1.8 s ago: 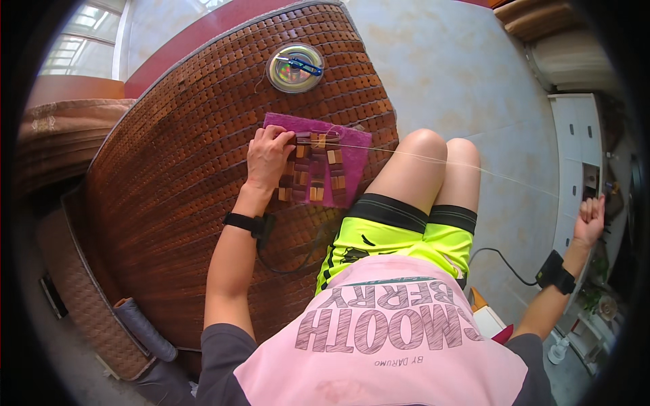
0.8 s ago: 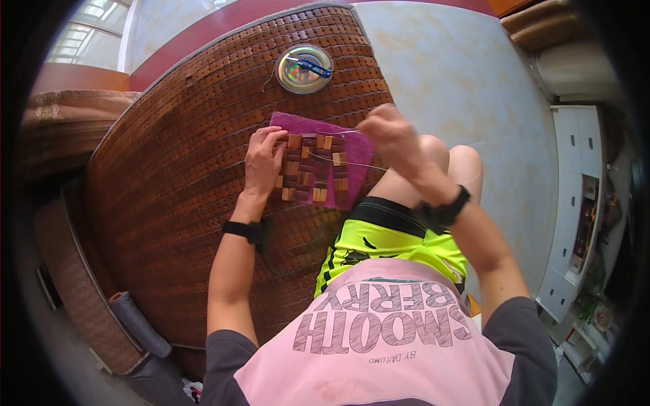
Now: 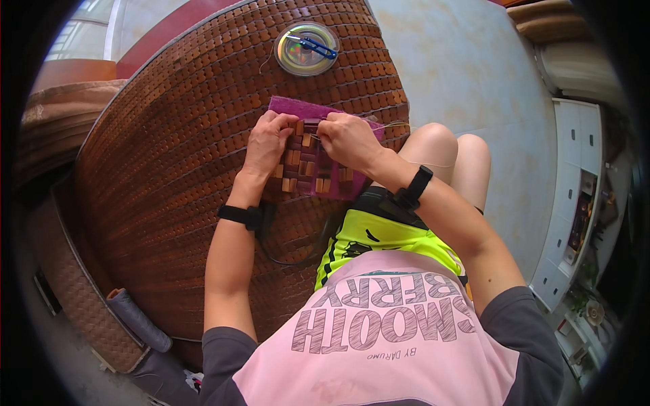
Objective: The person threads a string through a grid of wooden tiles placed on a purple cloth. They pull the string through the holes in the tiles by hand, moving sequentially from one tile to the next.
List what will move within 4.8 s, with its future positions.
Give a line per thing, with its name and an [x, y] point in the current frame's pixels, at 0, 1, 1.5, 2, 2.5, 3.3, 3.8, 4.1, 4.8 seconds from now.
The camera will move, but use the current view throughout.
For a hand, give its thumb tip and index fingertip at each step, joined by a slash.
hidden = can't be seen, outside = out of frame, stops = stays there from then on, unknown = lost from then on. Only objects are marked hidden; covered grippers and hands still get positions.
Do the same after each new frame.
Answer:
needle with pale string: [391, 126] [393, 124] [394, 124] [387, 127] [386, 126] [384, 127] [372, 126] [303, 108] [462, 111]
left hand: [287, 128]/[293, 117] [278, 129]/[282, 119] [279, 129]/[283, 118] [279, 133]/[283, 120] [278, 131]/[280, 123] [263, 125]/[261, 123] [286, 151]/[289, 134] [289, 149]/[292, 127] [287, 145]/[287, 128]
right hand: [321, 136]/[323, 134] [313, 132]/[315, 130] [314, 132]/[314, 131] [309, 131]/[310, 129] [301, 125]/[302, 123] [291, 126]/[292, 123] [269, 118]/[270, 112] [302, 61]/[301, 68] unknown

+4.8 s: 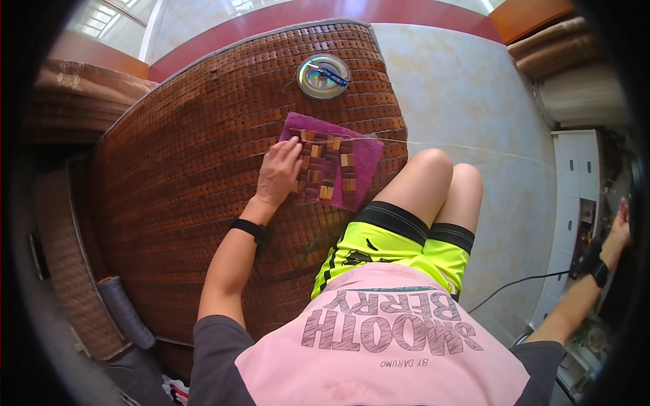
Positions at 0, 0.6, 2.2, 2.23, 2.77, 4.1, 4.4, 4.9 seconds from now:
checkered wooden tile grid: [322, 167] [312, 171] [309, 172] [309, 171] [312, 169] [326, 163] [325, 163] [314, 161]
needle with pale string: [462, 146] [327, 137] [377, 137] [377, 137] [294, 133] hidden [457, 88] [411, 119]
left hand: [300, 161]/[302, 145] [285, 141]/[280, 139] [283, 134]/[279, 130] [279, 132]/[275, 128] [282, 137]/[273, 132] [303, 163]/[296, 142] [303, 161]/[294, 140] [334, 213]/[334, 201]

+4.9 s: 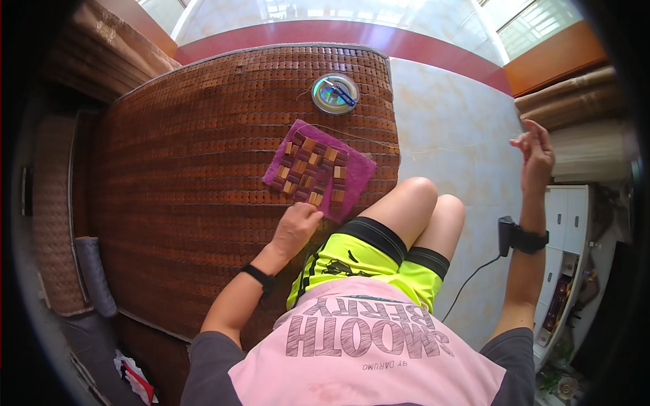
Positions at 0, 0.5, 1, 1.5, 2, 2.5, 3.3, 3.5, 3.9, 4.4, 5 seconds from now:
checkered wooden tile grid: [310, 171] [305, 174] [290, 178] [294, 184] [296, 189] [296, 187] [293, 180] [292, 182] [293, 182] [297, 181] [293, 185]
purple cloth: [318, 171] [314, 176] [294, 184] stops
needle with pale string: [406, 148] [388, 142] [374, 143] [330, 156] [323, 166] [314, 164] [316, 163] [314, 165] [315, 164] [306, 161] [368, 146]
left hand: [319, 222]/[321, 211] [303, 232]/[301, 230] [271, 161]/[272, 158] [293, 169]/[301, 161] [293, 180]/[300, 170] [295, 177]/[301, 167] [294, 191]/[299, 179] [294, 189]/[299, 178] [303, 182]/[301, 170] [296, 173]/[296, 168] [286, 173]/[294, 165]
right hand: [533, 127]/[524, 118] [508, 147]/[499, 145] [418, 159]/[415, 152] [345, 153]/[345, 149] [329, 157]/[322, 153] [320, 159]/[315, 155] [320, 156]/[314, 154] [317, 162]/[313, 158] [316, 158]/[316, 156] [314, 160]/[311, 157] [314, 174]/[310, 170]

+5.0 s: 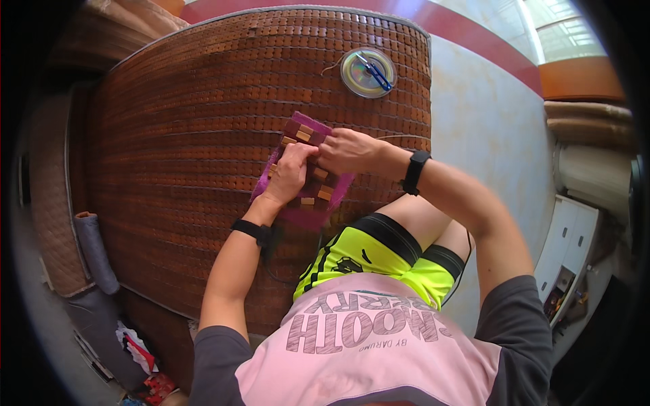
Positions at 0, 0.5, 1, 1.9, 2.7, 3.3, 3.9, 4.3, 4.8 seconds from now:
needle with pale string: [399, 136] [342, 186] [479, 209] [365, 176] [364, 183] [392, 181] [400, 185] [373, 174] [371, 173]
left hand: [304, 157]/[313, 148] [329, 160]/[330, 148] [327, 160]/[324, 139] [316, 185]/[319, 177] [313, 195]/[321, 180] [349, 135]/[361, 132] [289, 127]/[298, 118] [311, 177]/[314, 167] [296, 120]/[298, 108]
right hand: [334, 159]/[331, 155] [363, 221]/[365, 207] [597, 347]/[594, 345] [357, 146]/[355, 139] [345, 148]/[342, 147] [419, 125]/[417, 122] [439, 152]/[437, 150] [371, 149]/[374, 144] [379, 149]/[380, 147]

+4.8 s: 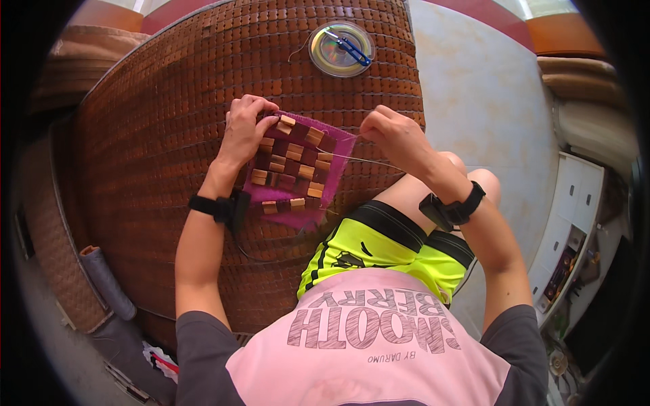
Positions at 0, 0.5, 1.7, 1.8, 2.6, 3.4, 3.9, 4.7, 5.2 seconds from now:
needle with pale string: [361, 159] [361, 160] [327, 143] [348, 157] [353, 139] [341, 144] [342, 154] [344, 157] [352, 150]
left hand: [271, 115]/[271, 101] [267, 123]/[273, 115] [258, 118]/[251, 109] [263, 136]/[261, 128] [308, 190]/[312, 158] [318, 193]/[316, 155] [311, 190]/[311, 170] [307, 185]/[308, 175] [311, 170]/[303, 164]
right hand: [366, 131]/[366, 130] [383, 152]/[385, 149] [335, 141]/[337, 135] [351, 132]/[352, 128] [370, 125]/[374, 122] [345, 127]/[347, 122] [338, 135]/[325, 130] [324, 144]/[321, 142] [321, 139]/[325, 138]

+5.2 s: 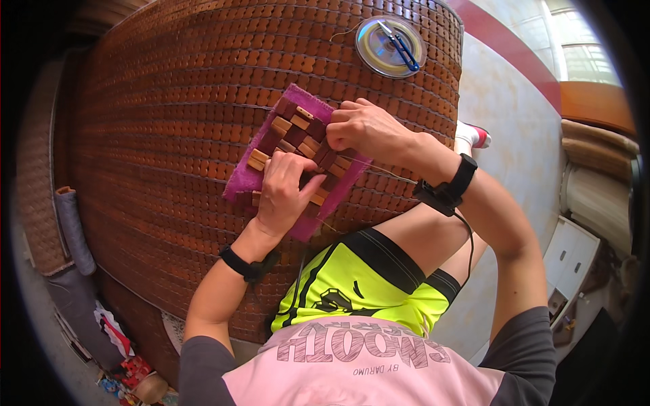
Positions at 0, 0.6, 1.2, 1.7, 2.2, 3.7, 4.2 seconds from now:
needle with pale string: [372, 166] [336, 167] [329, 159] stops
left hand: [318, 177]/[311, 167] [309, 177]/[305, 160] [319, 199]/[320, 171] [311, 204]/[313, 176] [310, 204]/[313, 177] [303, 210]/[309, 184] [302, 210]/[309, 184]
right hand: [340, 144]/[345, 144] [328, 160]/[325, 155] [313, 150]/[314, 142] [342, 168]/[332, 156] [344, 164]/[329, 153] [347, 151]/[341, 149] [345, 153]/[337, 150]

